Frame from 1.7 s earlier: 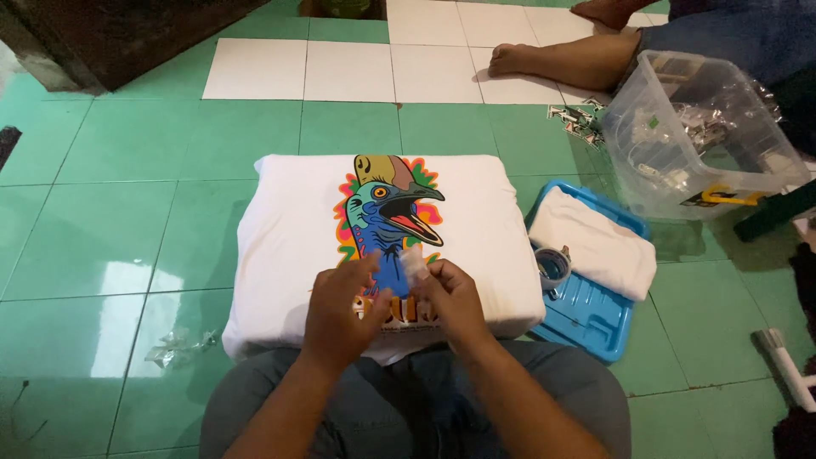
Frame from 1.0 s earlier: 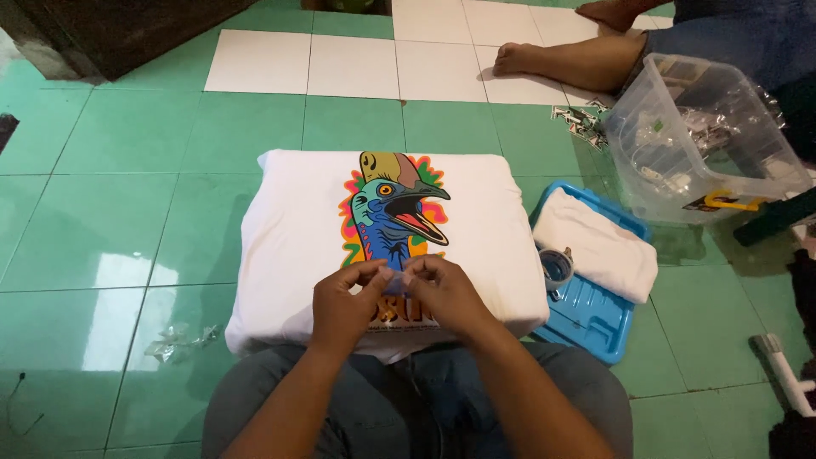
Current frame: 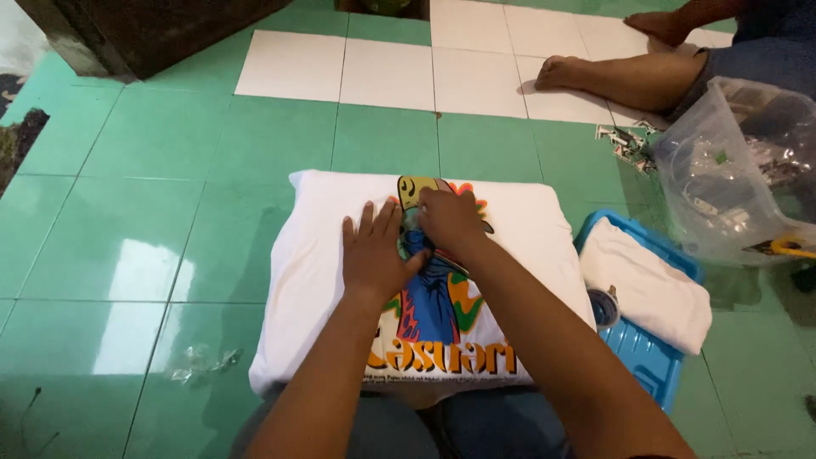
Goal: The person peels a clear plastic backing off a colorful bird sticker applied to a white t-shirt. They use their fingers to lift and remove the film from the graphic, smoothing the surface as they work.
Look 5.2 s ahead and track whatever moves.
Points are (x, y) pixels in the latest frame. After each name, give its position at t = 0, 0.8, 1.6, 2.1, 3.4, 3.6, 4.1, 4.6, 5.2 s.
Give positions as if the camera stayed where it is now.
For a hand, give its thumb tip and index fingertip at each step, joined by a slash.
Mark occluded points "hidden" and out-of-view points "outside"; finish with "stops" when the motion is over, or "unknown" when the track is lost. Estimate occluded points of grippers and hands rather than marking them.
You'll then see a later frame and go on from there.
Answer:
small piece of clear plastic film: (412, 218) (423, 211) (457, 174) (417, 226) (397, 227) (406, 215) (433, 252) (438, 255) (411, 274)
left hand: (426, 253)/(399, 209) (433, 253)/(386, 204) (438, 258)/(382, 204) (436, 261)/(383, 205) (433, 273)/(382, 207) (427, 296)/(388, 217) (412, 311)/(386, 226) (425, 302)/(411, 245) (426, 314)/(405, 244)
right hand: (421, 211)/(426, 211) (432, 204)/(434, 203) (460, 181)/(454, 177) (414, 218)/(416, 213) (400, 221)/(406, 222) (414, 208)/(414, 209) (437, 240)/(432, 244) (445, 248)/(438, 250) (413, 272)/(414, 266)

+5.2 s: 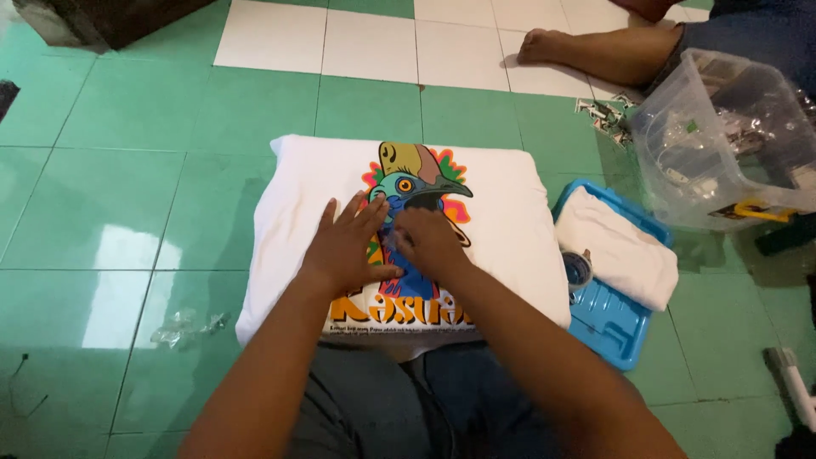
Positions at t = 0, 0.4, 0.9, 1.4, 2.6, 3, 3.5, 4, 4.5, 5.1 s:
small piece of clear plastic film: (393, 240) (427, 210) (391, 240) (396, 236) (425, 209) (389, 238) (404, 226) (423, 210) (390, 241) (389, 241)
left hand: (406, 274)/(386, 210) (403, 278)/(386, 209) (402, 283)/(385, 211) (403, 285)/(385, 211) (403, 287)/(385, 212) stops
right hand: (394, 237)/(395, 232) (434, 205)/(428, 205) (394, 236)/(396, 236) (401, 229)/(402, 227) (430, 205)/(425, 208) (393, 230)/(397, 233) (410, 218)/(410, 216) (427, 205)/(423, 209) (394, 233)/(401, 232) (391, 234)/(396, 233)

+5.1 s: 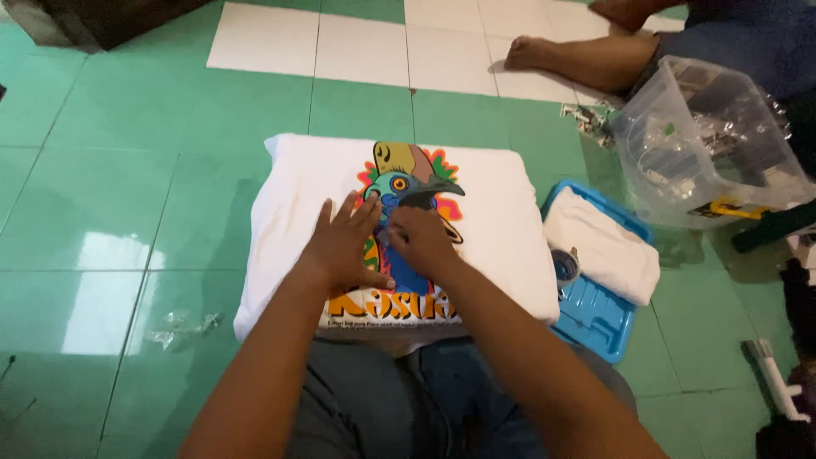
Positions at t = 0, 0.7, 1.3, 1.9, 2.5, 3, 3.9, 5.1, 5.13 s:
small piece of clear plastic film: (385, 236) (387, 237) (419, 204) (405, 213) (391, 218) (377, 259) (393, 274) (378, 192) (378, 192)
left hand: (399, 286)/(380, 207) (399, 289)/(379, 209) (409, 353)/(394, 278) (383, 294)/(381, 275) (359, 236)/(366, 219) (350, 223)/(352, 206) (377, 263)/(347, 211) (371, 238)/(352, 202) (374, 242)/(351, 201)
right hand: (387, 230)/(392, 229) (393, 228)/(397, 225) (423, 199)/(422, 204) (415, 209)/(411, 209) (401, 210)/(400, 210) (378, 247)/(382, 243) (395, 261)/(398, 264) (387, 184)/(384, 188) (387, 184)/(385, 188)

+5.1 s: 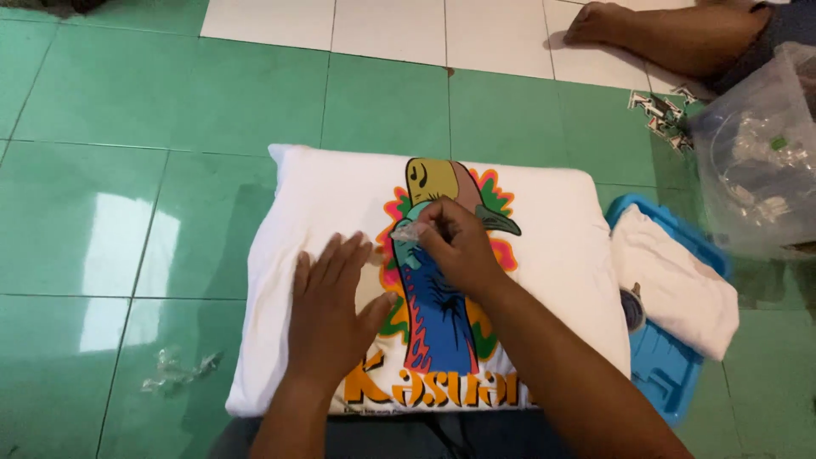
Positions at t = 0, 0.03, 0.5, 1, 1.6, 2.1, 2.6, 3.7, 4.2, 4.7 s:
small piece of clear plastic film: (407, 232) (407, 233) (389, 262) (409, 244) (440, 259) (460, 298) (463, 352) (495, 230) (490, 196) (448, 216)
left hand: (395, 295)/(373, 246) (399, 300)/(372, 244) (411, 323)/(359, 241) (414, 328)/(358, 241) (440, 354)/(404, 272) (461, 411)/(431, 393) (474, 315)/(468, 254) (483, 334)/(471, 271) (482, 334)/(472, 273) (483, 335)/(466, 277)
right hand: (419, 223)/(415, 227) (419, 223)/(415, 227) (398, 254)/(396, 253) (424, 232)/(419, 238) (456, 252)/(450, 257) (470, 294)/(467, 296) (477, 342)/(474, 347) (511, 230)/(510, 232) (512, 181)/(516, 181) (464, 211)/(468, 205)

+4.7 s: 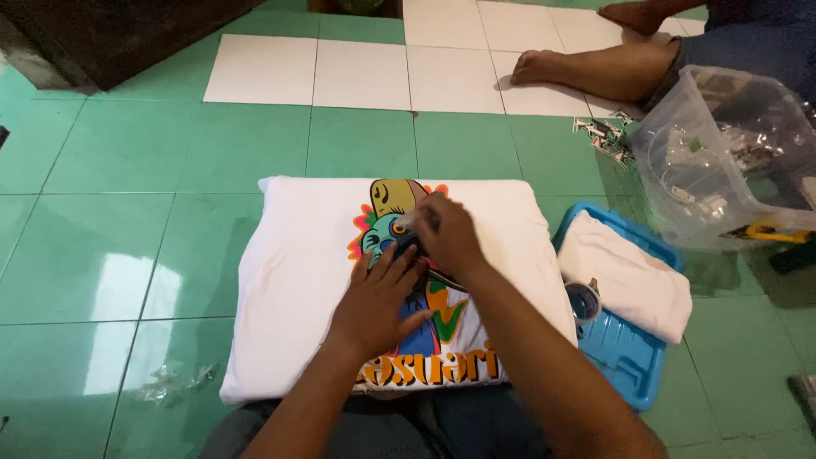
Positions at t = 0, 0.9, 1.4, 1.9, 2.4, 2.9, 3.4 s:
small piece of clear plastic film: (405, 222) (386, 246) (432, 229) (388, 284) (447, 255) (455, 256) (450, 299)
left hand: (435, 310)/(421, 267) (395, 288)/(367, 241) (387, 294)/(361, 249) (388, 322)/(368, 262) (392, 317)/(371, 259) (466, 423)/(474, 361) (438, 333)/(441, 303)
right hand: (419, 216)/(421, 211) (392, 246)/(397, 243) (433, 226)/(429, 229) (394, 272)/(403, 281) (453, 250)/(451, 249) (456, 253)/(458, 256) (463, 298)/(462, 295)

